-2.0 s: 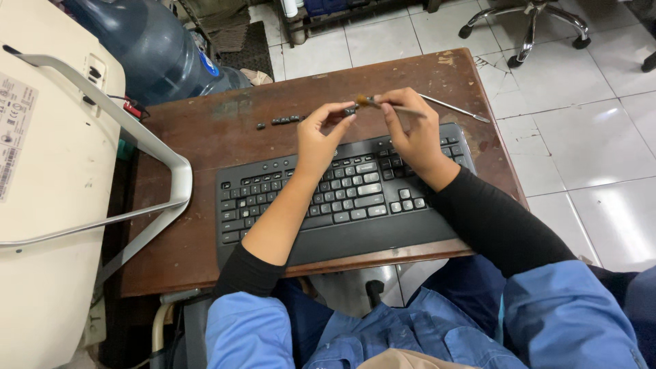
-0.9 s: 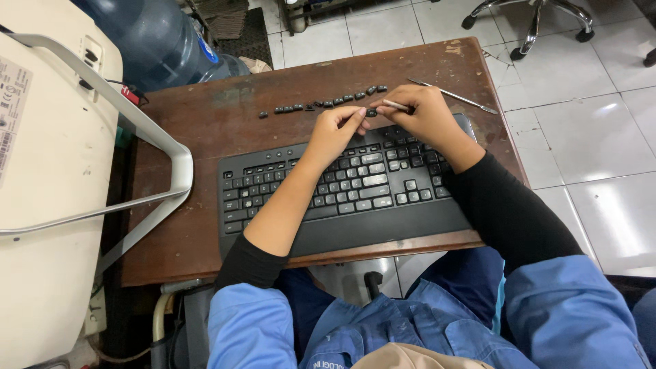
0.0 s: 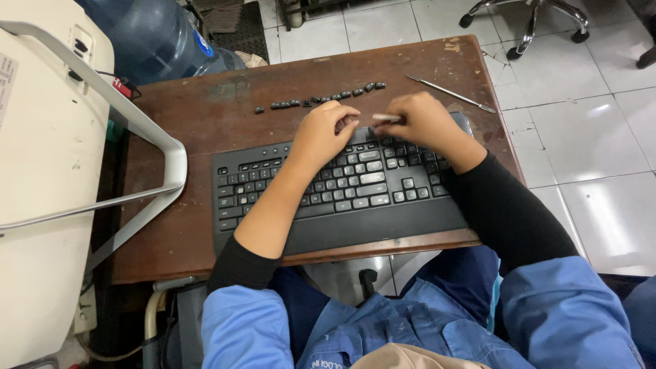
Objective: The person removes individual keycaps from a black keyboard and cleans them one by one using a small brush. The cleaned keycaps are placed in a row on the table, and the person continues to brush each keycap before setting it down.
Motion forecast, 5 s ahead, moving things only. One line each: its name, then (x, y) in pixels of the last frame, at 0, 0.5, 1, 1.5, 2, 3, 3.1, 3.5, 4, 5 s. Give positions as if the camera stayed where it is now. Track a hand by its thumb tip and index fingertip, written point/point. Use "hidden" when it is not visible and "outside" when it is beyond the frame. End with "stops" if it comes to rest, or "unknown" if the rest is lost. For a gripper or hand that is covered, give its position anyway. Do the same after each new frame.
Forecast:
small wooden-handled brush: (394, 118) (387, 134) (386, 136) (383, 144) (376, 161) (381, 132) (386, 139) (391, 129) (405, 118) (396, 126)
black keycap: hidden hidden hidden hidden hidden hidden hidden (359, 121) (347, 111) (347, 118)
left hand: (355, 126)/(358, 116) (359, 140)/(360, 140) (360, 151)/(359, 146) (366, 153)/(360, 152) (368, 151)/(356, 157) (357, 119)/(362, 112) (360, 124)/(365, 116) (359, 127)/(362, 110) (351, 120)/(349, 102) (350, 124)/(351, 109)
right hand: (382, 130)/(385, 126) (382, 144)/(387, 137) (379, 145)/(387, 139) (386, 151)/(389, 146) (386, 164)/(390, 154) (357, 128)/(353, 115) (359, 130)/(355, 117) (392, 130)/(372, 102) (403, 115)/(388, 107) (380, 130)/(377, 116)

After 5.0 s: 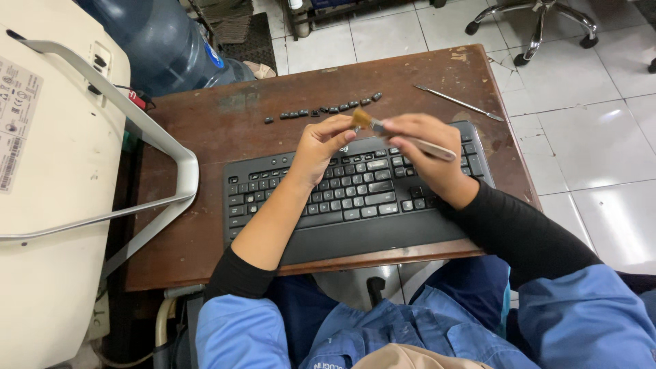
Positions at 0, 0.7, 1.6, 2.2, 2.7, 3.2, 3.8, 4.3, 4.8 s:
small wooden-handled brush: (404, 136) (402, 144) (409, 149) (405, 149) (403, 148) (400, 139) (394, 146) (394, 143) (396, 139)
right hand: (389, 140)/(386, 126) (391, 143)/(384, 136) (398, 144)/(388, 141) (392, 143)/(385, 144) (391, 141)/(383, 143) (386, 138)/(382, 130) (377, 142)/(372, 139) (379, 139)/(373, 139) (382, 133)/(376, 132)

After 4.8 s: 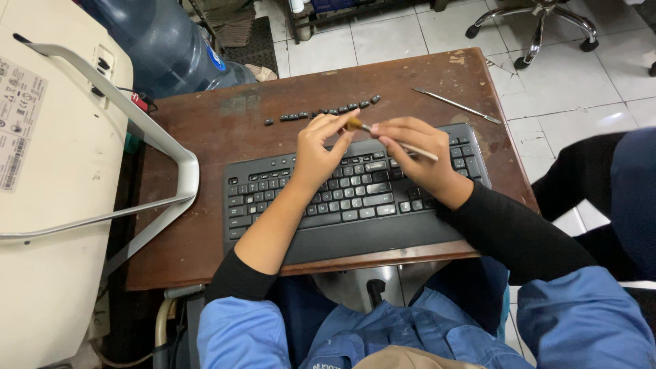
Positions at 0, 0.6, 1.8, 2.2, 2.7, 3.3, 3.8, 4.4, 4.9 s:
small wooden-handled brush: (393, 141) (394, 138) (390, 135) (385, 140) (393, 142) (388, 140) (384, 149) stops
right hand: (379, 135)/(373, 134) (382, 133)/(375, 129) (375, 131)/(369, 131) (374, 137)/(366, 133) (380, 137)/(372, 133) (374, 137)/(368, 133) (368, 144)/(362, 140) stops

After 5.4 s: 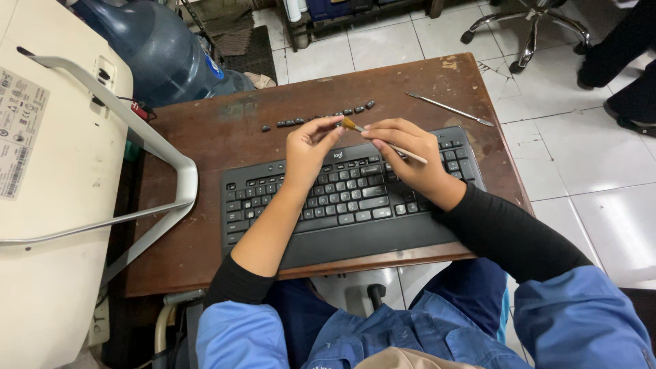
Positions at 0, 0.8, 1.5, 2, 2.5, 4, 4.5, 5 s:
small wooden-handled brush: (384, 142) (388, 135) (392, 140) (401, 147) (420, 140) (413, 134) stops
black keycap: (338, 124) (340, 122) (359, 140) (363, 140) (358, 144) (366, 152) stops
left hand: (345, 130)/(342, 117) (342, 127)/(338, 115) (360, 138)/(358, 144) (356, 133)/(365, 140) (360, 151)/(363, 142) (368, 164)/(364, 151) stops
right hand: (372, 138)/(363, 137) (377, 129)/(367, 131) (363, 145)/(360, 134) (368, 142)/(366, 130) (437, 125)/(388, 119) (421, 105)/(400, 134) (423, 120)/(401, 147) (421, 116)/(401, 143)

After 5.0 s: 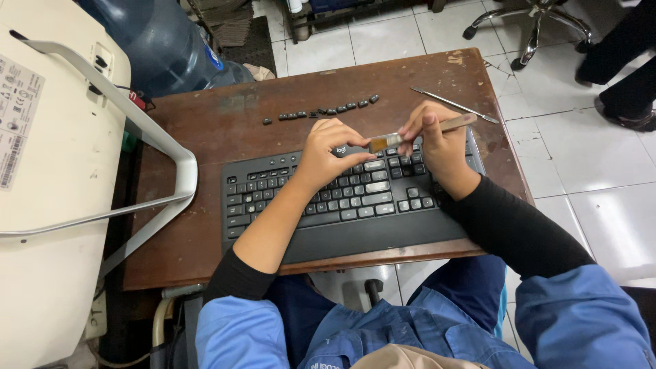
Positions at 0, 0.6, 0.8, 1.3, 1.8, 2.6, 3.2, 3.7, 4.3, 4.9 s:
small wooden-handled brush: (420, 132) (415, 139) (415, 136) (420, 131) (412, 126) (399, 141) (394, 145) (391, 145) (395, 143) (379, 161)
black keycap: (368, 149) (371, 152) (369, 149) (367, 133) (358, 123) (356, 125) (349, 126) (352, 127) (364, 135) hidden
left hand: (375, 156)/(369, 144) (376, 158)/(370, 146) (374, 157)/(369, 144) (370, 144)/(372, 127) (362, 131)/(362, 119) (359, 131)/(359, 122) (351, 130)/(353, 122) (359, 133)/(357, 122) (362, 140)/(367, 124) (356, 144)/(359, 135)
right hand: (429, 111)/(406, 139) (408, 125)/(400, 151) (411, 117)/(403, 145) (420, 115)/(405, 136) (408, 123)/(396, 127) (389, 133)/(387, 146) (380, 144)/(374, 144) (376, 142)/(375, 145) (368, 145)/(373, 132) (379, 162)/(376, 153)

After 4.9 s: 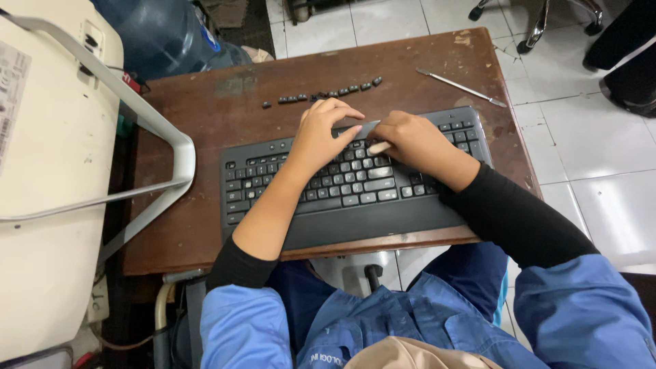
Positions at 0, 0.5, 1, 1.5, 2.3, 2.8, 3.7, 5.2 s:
small wooden-handled brush: (382, 147) (383, 137) (384, 133) (382, 138) (384, 154) (393, 76) (403, 111) (403, 139)
black keycap: (377, 80) (377, 80) (377, 80) (377, 80) (377, 80) (377, 83) (376, 101) (368, 119)
left hand: (358, 129)/(361, 119) (360, 141)/(362, 127) (359, 139)/(361, 125) (362, 142)/(359, 124) (363, 144)/(359, 127) (344, 111)/(348, 104) (359, 125)/(367, 119) (369, 125)/(369, 100)
right hand: (382, 148)/(379, 139) (375, 146)/(375, 136) (374, 140)/(376, 131) (374, 145)/(375, 137) (377, 151)/(384, 153) (381, 86)/(375, 73) (381, 104)/(380, 95) (376, 121)/(371, 112)

